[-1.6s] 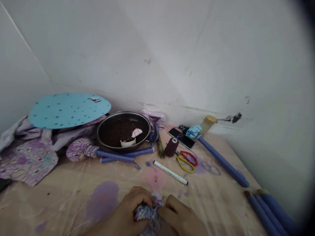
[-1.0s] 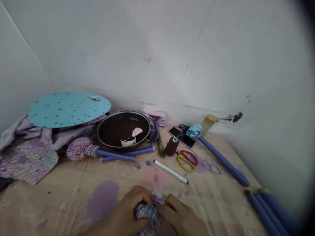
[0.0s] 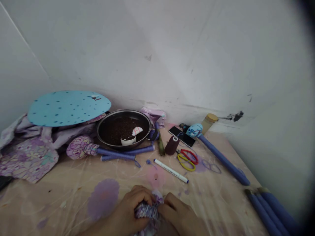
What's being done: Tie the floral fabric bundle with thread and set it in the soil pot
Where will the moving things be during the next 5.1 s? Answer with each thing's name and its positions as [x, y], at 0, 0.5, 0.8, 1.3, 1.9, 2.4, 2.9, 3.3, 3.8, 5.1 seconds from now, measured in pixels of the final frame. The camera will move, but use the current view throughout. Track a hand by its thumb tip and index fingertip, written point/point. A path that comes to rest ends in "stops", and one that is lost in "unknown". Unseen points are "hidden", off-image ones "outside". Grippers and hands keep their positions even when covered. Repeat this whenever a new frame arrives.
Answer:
left hand: [142, 218]/[151, 210] [143, 218]/[150, 206] [143, 218]/[148, 207] [143, 218]/[147, 208] [137, 217]/[148, 205] [142, 213]/[146, 206] [138, 212]/[146, 209] [139, 212]/[151, 210] [148, 209]/[156, 214] [141, 216]/[154, 212]
right hand: [166, 215]/[160, 216] [164, 214]/[156, 213] [163, 215]/[157, 213] [159, 211]/[155, 214] [162, 210]/[155, 212] [161, 209]/[157, 212] [162, 210]/[154, 206] [158, 209]/[155, 208] [157, 210]/[151, 208] [231, 180]/[230, 182]

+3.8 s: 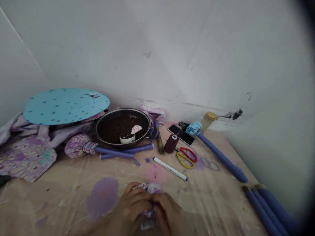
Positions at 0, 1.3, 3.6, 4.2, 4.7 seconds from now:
gathered purple floral fabric bundle: [150, 209] [152, 208] [150, 204] [152, 203] [147, 203]
left hand: [148, 206]/[155, 212] [141, 214]/[153, 209] [146, 194]/[153, 199] [151, 204]/[153, 204] [150, 211]/[150, 202]
right hand: [156, 207]/[150, 205] [229, 178]/[229, 179] [161, 207]/[156, 206] [160, 210]/[160, 203] [152, 213]/[154, 203]

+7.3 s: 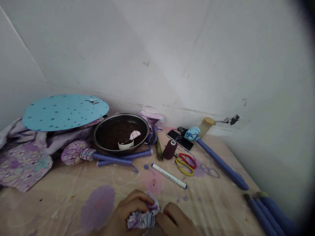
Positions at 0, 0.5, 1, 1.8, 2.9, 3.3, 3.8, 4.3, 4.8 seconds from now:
left hand: [146, 226]/[150, 218] [146, 226]/[152, 219] [140, 226]/[151, 216] [144, 225]/[150, 216] [142, 222]/[145, 211] [141, 221]/[144, 211] [144, 220]/[146, 210] [144, 219]/[146, 210] [143, 219]/[147, 212]

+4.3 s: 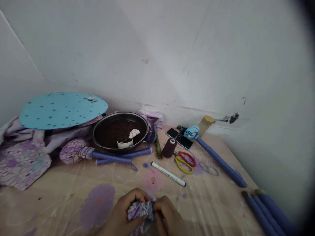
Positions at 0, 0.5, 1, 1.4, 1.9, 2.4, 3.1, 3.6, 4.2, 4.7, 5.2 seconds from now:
gathered purple floral fabric bundle: [142, 211] [142, 211] [144, 217] [142, 217] [141, 218] [145, 209] stops
needle with dark thread: hidden hidden hidden hidden hidden [173, 183] [170, 191] hidden hidden hidden hidden
left hand: [143, 217]/[145, 208] [142, 216]/[147, 209] [149, 223]/[155, 219] [149, 218]/[152, 217] [146, 222]/[149, 223] [141, 218]/[147, 211] [139, 217]/[146, 211] [134, 221]/[146, 216] [132, 223]/[145, 213] [137, 219]/[145, 213] [141, 219]/[145, 213]
right hand: [159, 213]/[153, 215] [157, 212]/[153, 215] [154, 213]/[151, 211] [150, 212]/[148, 214] [153, 207]/[149, 212] [188, 159]/[188, 166] [183, 172]/[182, 175] [162, 213]/[153, 217] [157, 212]/[156, 217] [156, 213]/[153, 214] [154, 213]/[152, 218]

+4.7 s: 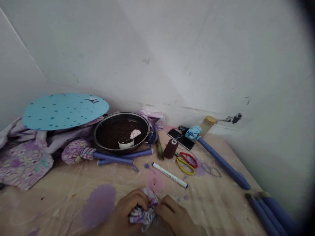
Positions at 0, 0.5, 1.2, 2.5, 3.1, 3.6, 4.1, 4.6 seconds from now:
needle with dark thread: hidden hidden hidden hidden hidden hidden [171, 200] [174, 194]
left hand: [139, 221]/[146, 215] [142, 221]/[146, 215] [138, 222]/[148, 214] [150, 224]/[145, 220] [150, 215]/[147, 222] [146, 211]/[145, 220] [149, 215]/[147, 219] [150, 216]/[148, 218]
right hand: [158, 214]/[154, 216] [155, 215]/[153, 220] [154, 213]/[152, 219] [158, 213]/[152, 220] [156, 215]/[152, 214] [156, 217]/[148, 217] [190, 180]/[186, 187] [199, 188]/[196, 185]

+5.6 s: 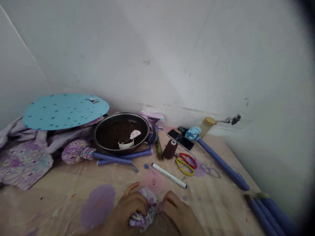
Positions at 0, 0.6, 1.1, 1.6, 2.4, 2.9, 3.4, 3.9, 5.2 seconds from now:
left hand: [148, 217]/[145, 219] [148, 220]/[145, 219] [141, 217]/[146, 215] [143, 216]/[148, 210] [146, 210]/[148, 204] [143, 208]/[144, 210] [146, 210]/[144, 212] [148, 211]/[147, 215] [140, 209]/[147, 209]
right hand: [163, 211]/[158, 218] [160, 214]/[157, 221] [156, 212]/[153, 218] [157, 209]/[152, 216] [160, 207]/[154, 213] [159, 210]/[154, 216] [156, 212]/[153, 217] [152, 210]/[153, 215] [158, 213]/[153, 218]

